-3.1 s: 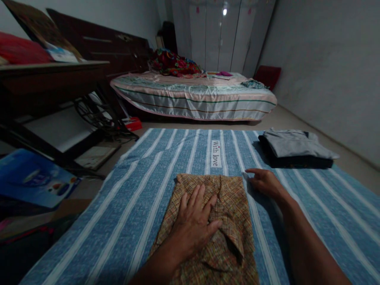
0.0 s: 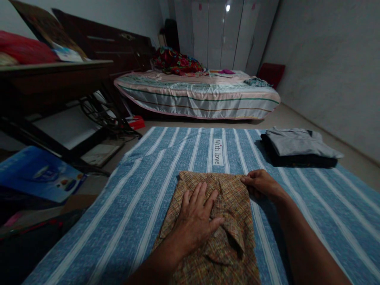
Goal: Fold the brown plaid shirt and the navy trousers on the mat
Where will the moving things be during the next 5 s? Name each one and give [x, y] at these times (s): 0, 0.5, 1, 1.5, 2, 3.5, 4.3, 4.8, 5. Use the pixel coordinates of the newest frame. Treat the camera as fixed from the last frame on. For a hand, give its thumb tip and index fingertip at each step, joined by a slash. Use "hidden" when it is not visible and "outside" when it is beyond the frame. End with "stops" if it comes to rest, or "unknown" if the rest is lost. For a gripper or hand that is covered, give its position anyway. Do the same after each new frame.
brown plaid shirt: [213, 231] [211, 228] [207, 228] [208, 228] [209, 229] [205, 262] [205, 259] [209, 246] [209, 245]
left hand: [221, 219]/[216, 193] [205, 197]/[201, 180] [177, 188]/[175, 180] [180, 188]/[177, 183] [179, 191]/[178, 185] [181, 241]/[188, 225] [159, 252]/[183, 230] [172, 240]/[182, 235] [167, 231]/[178, 230]
right hand: [239, 178]/[249, 186] [240, 187]/[249, 195] [241, 190]/[251, 195] [243, 196]/[254, 200] [244, 197]/[256, 201] [263, 248]/[258, 235] [255, 258]/[234, 235] [247, 244]/[237, 243] [256, 244]/[240, 241]

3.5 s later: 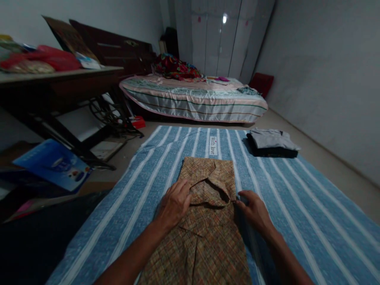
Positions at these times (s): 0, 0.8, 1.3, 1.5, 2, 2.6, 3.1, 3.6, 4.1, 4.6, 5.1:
brown plaid shirt: [202, 222] [203, 215] [205, 213] [206, 214] [206, 190] [206, 182] [207, 181] [206, 181] [205, 185] [208, 195] [208, 195]
left hand: [188, 195]/[191, 187] [173, 203]/[188, 190] [181, 197]/[187, 195] [178, 191]/[185, 191] [186, 143]/[191, 143] [194, 138]/[194, 138] [199, 145]/[199, 144] [201, 145]/[199, 143] [200, 144]/[199, 143] [209, 161]/[208, 156] [206, 185]/[205, 175]
right hand: [239, 200]/[237, 196] [233, 204]/[221, 192] [230, 200]/[223, 200] [234, 195]/[225, 195] [231, 148]/[226, 144] [224, 139]/[226, 139] [223, 138]/[225, 142] [224, 139]/[225, 140] [216, 144]/[218, 144] [218, 156]/[218, 155] [228, 172]/[228, 170]

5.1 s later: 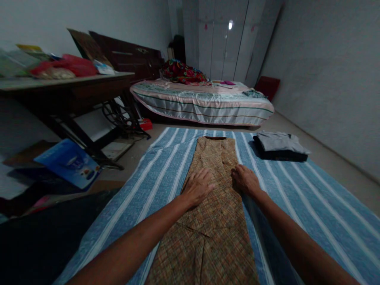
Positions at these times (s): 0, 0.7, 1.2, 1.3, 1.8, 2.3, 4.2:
left hand: [213, 186]/[211, 176] [196, 228]/[198, 210] outside outside outside outside outside/[164, 284]
right hand: [234, 173]/[234, 172] [237, 209]/[236, 204] outside outside outside outside outside/[208, 284]

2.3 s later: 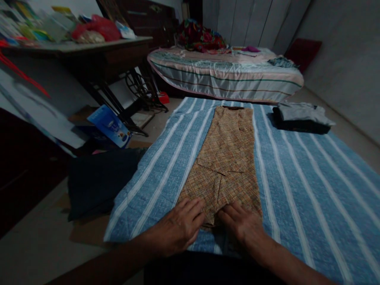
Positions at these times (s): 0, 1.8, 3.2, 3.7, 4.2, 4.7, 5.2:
brown plaid shirt: [227, 161] [223, 154] [223, 142] [225, 139] [225, 137] stops
left hand: [197, 230]/[206, 218] [178, 189]/[190, 188] [215, 107]/[213, 109] [213, 103]/[213, 105] [214, 105]/[213, 106] [233, 115]/[229, 111] [232, 116]/[228, 111]
right hand: [225, 221]/[219, 219] [229, 197]/[220, 190] [226, 111]/[229, 113] [227, 108]/[230, 109] [227, 109]/[229, 108] [230, 108]/[232, 109] [236, 107]/[238, 106]

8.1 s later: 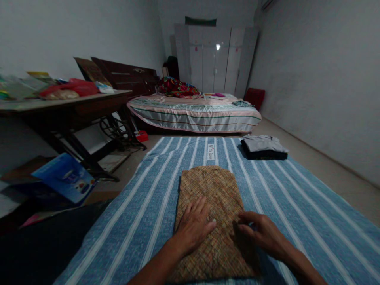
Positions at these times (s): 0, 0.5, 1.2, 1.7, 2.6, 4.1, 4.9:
brown plaid shirt: [212, 217] [210, 216] [211, 203] [211, 197] [211, 196] [213, 219] [213, 216]
left hand: [212, 223]/[211, 207] [195, 195]/[194, 187] [205, 174]/[208, 175] [203, 178]/[207, 180] [205, 176]/[208, 178] [212, 175]/[215, 176] [181, 238]/[177, 242]
right hand: [243, 227]/[239, 229] [232, 179]/[234, 181] [229, 175]/[233, 178] [229, 176]/[232, 177] [229, 177]/[231, 180] [228, 172]/[228, 171] [232, 169]/[232, 171]

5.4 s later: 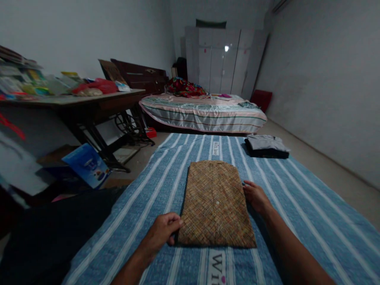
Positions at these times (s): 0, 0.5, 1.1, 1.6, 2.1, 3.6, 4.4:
left hand: [185, 220]/[182, 228] [185, 221]/[180, 229] [184, 222]/[181, 230] [184, 222]/[180, 230] [186, 217]/[182, 228] [187, 222]/[180, 229] [188, 208]/[185, 208]
right hand: [243, 186]/[244, 182] [247, 206]/[246, 201] [244, 210]/[243, 210] [244, 211]/[244, 209] [244, 209]/[243, 208] [244, 208]/[242, 208] [240, 201]/[241, 204]

